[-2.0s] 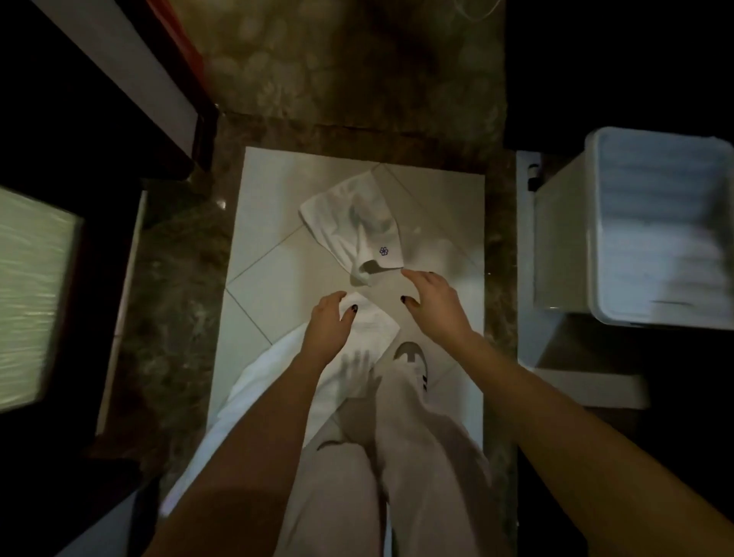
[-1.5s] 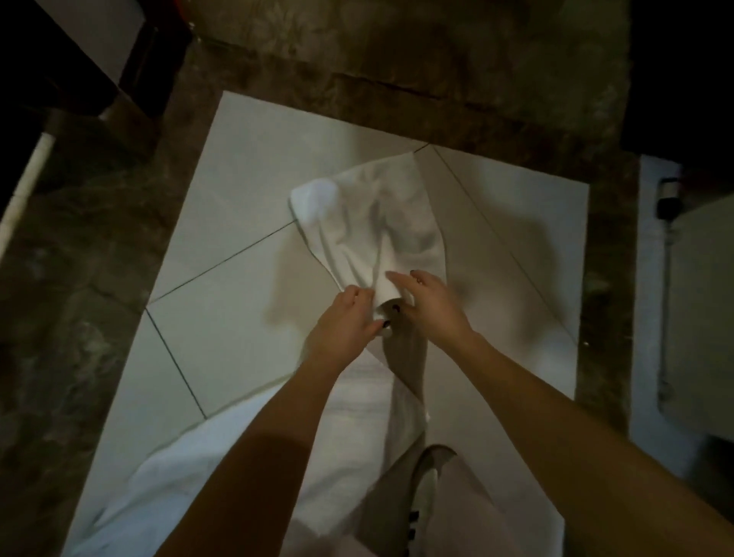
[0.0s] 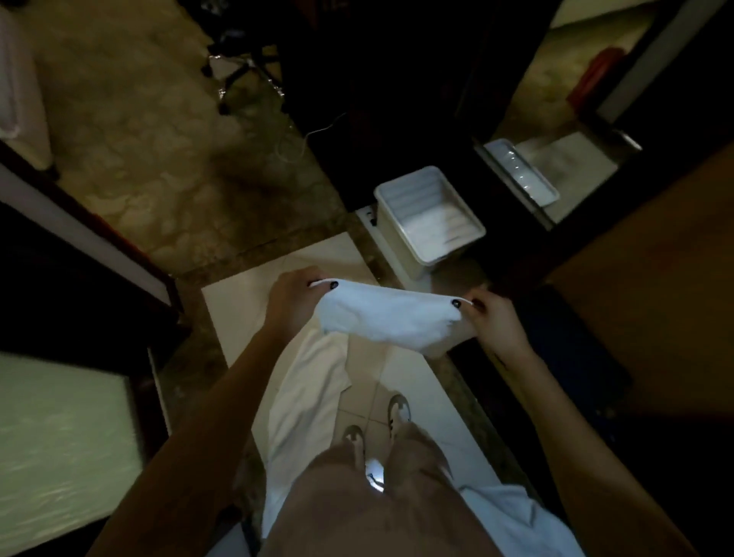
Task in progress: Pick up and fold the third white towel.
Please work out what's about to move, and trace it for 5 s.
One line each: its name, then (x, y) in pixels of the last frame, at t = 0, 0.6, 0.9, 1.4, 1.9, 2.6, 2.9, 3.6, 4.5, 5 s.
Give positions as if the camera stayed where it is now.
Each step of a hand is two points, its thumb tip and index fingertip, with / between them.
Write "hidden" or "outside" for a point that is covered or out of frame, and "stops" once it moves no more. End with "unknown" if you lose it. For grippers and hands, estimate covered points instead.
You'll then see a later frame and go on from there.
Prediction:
small white towel with blue flower logo: (388, 318) outside outside outside outside outside hidden hidden outside outside
left hand: (332, 283)/(328, 294) (721, 348)/outside outside outside outside outside unknown
right hand: (459, 306)/(463, 316) outside outside outside outside unknown

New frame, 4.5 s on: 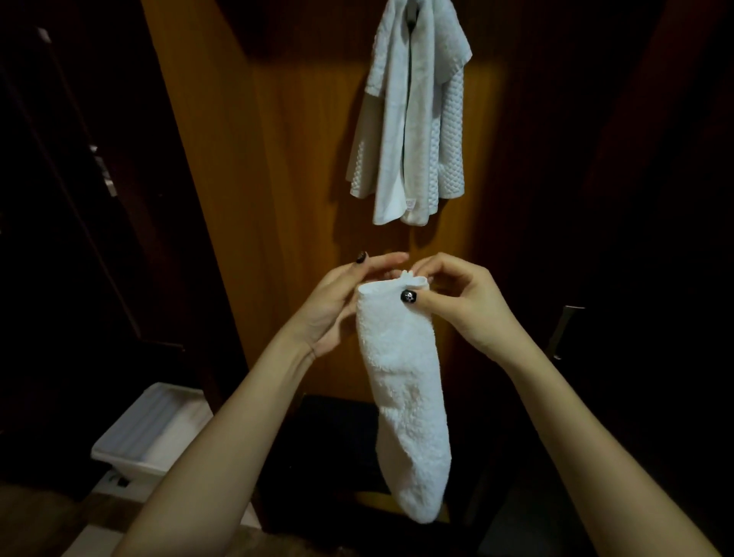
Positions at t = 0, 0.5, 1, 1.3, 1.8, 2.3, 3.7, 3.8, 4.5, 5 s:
small white towel with blue flower logo: (407, 390) (402, 349) (411, 311) (423, 285) (408, 258) (410, 233) (414, 273) (415, 271) (432, 250) (442, 263)
left hand: (378, 256)/(404, 261) (395, 279)/(395, 266) (405, 231)/(401, 214) (404, 195)/(401, 183) (375, 179)/(369, 173) (367, 149)/(368, 151) (350, 197)/(349, 199) (350, 198)/(350, 198) (358, 170)/(336, 170) (347, 211)/(336, 220)
right hand: (401, 296)/(413, 291) (402, 248)/(419, 241) (407, 273)/(417, 268) (419, 291)/(425, 304) (445, 335)/(454, 336) (481, 303)/(465, 324) (501, 315)/(503, 324) (502, 314)/(501, 314) (532, 291)/(517, 283) (490, 320)/(534, 262)

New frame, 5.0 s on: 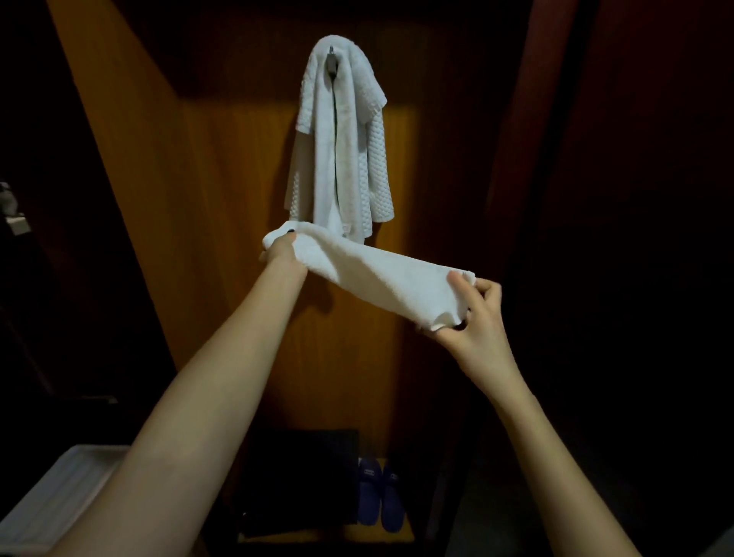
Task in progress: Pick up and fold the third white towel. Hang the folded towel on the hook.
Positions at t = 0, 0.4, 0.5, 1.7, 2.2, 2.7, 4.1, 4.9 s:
small white towel with blue flower logo: (376, 278) (385, 269) (386, 268) (337, 57) (330, 29) (333, 38) (280, 110) (280, 110)
left hand: (285, 236)/(276, 246) (305, 235)/(286, 250) (305, 235)/(290, 250) (242, 59)/(249, 43) unknown
right hand: (419, 323)/(449, 271) (465, 266)/(465, 276) (471, 268)/(466, 277) (430, 47)/(420, 31) (396, 27)/(396, 21) (372, 97)/(373, 100) (286, 284)/(300, 254) outside

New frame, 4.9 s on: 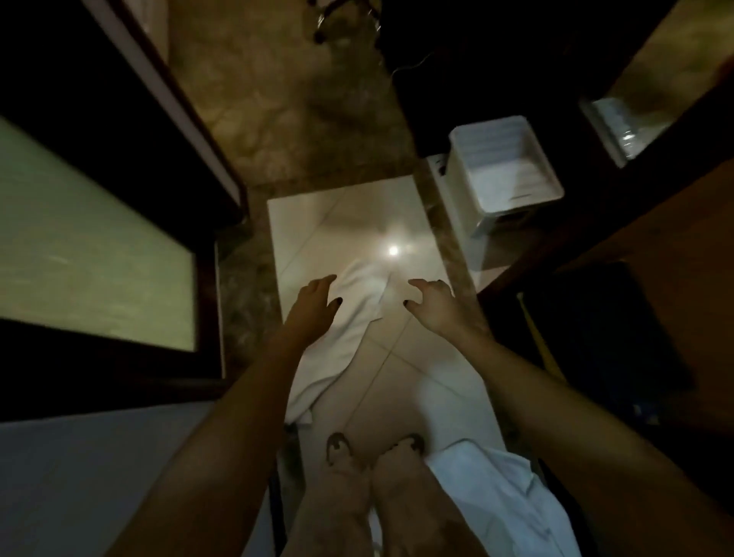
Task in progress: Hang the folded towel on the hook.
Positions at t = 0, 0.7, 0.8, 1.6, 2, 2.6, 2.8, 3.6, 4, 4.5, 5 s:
long white quilted towel with embossed logo: (336, 339) (314, 332) (315, 334) (310, 345) (297, 378) (374, 418) (420, 412) outside outside outside outside
left hand: (338, 298)/(331, 276) (287, 411)/(284, 406) (288, 409)/(283, 404) (295, 396)/(297, 404) (299, 371)/(297, 380) (361, 373)/(348, 382) (425, 317)/(390, 332) outside outside outside outside
right hand: (405, 301)/(412, 280) (307, 388)/(305, 378) (302, 390)/(300, 378) (301, 383)/(306, 385) (305, 337)/(308, 341) (501, 312)/(489, 326) (636, 337)/(624, 342) outside outside outside outside

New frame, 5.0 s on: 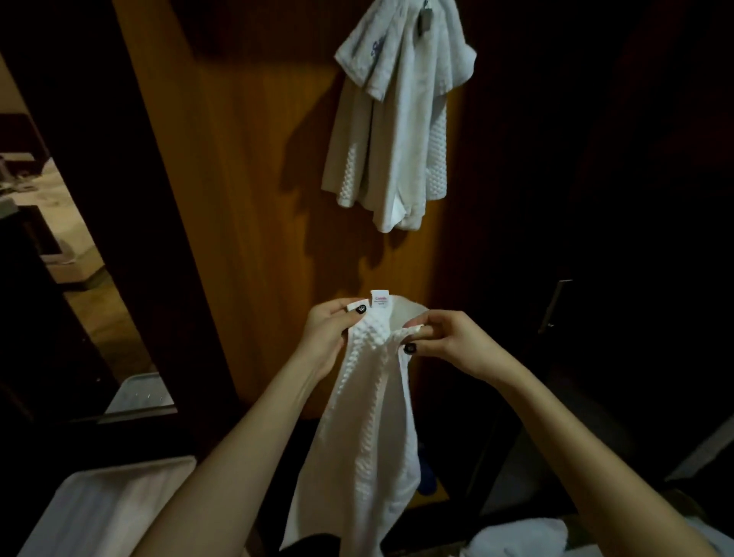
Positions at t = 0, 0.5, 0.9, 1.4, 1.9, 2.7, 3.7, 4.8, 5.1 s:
long white quilted towel with embossed logo: (365, 431) (356, 459) (357, 456) (362, 458) (365, 489) (349, 371) (400, 430) (352, 430) (337, 441)
left hand: (363, 311)/(368, 303) (348, 313)/(348, 306) (345, 314)/(351, 307) (344, 315)/(354, 310) (368, 319)/(366, 308) (317, 212)/(316, 202) (328, 276)/(321, 282) (331, 241)/(346, 230) (317, 248)/(324, 231)
right hand: (408, 346)/(404, 334) (360, 320)/(372, 320) (354, 319)/(373, 324) (354, 314)/(365, 322) (356, 300)/(369, 314) (402, 310)/(413, 293) (454, 282)/(432, 269) (343, 236)/(352, 239) (344, 238)/(364, 247)

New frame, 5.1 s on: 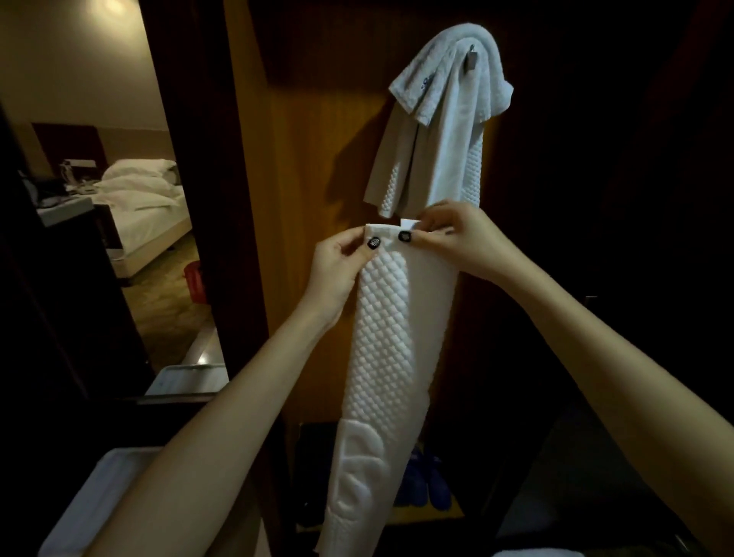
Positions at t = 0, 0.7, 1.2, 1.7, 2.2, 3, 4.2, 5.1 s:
long white quilted towel with embossed logo: (384, 402) (383, 380) (382, 371) (413, 348) (431, 348) (420, 342) (416, 353) (409, 364)
left hand: (377, 241)/(384, 227) (338, 201)/(351, 206) (378, 150)/(376, 145) (379, 286)/(371, 279) (410, 289)/(408, 288) (374, 289)/(391, 279) (408, 248)/(416, 183) (373, 325)/(382, 334)
right hand: (400, 234)/(415, 243) (412, 236)/(465, 165) (434, 197)/(432, 185) (434, 161)/(423, 162) (469, 151)/(458, 149) (467, 142)/(476, 106) (441, 294)/(441, 256) (445, 264)/(444, 229)

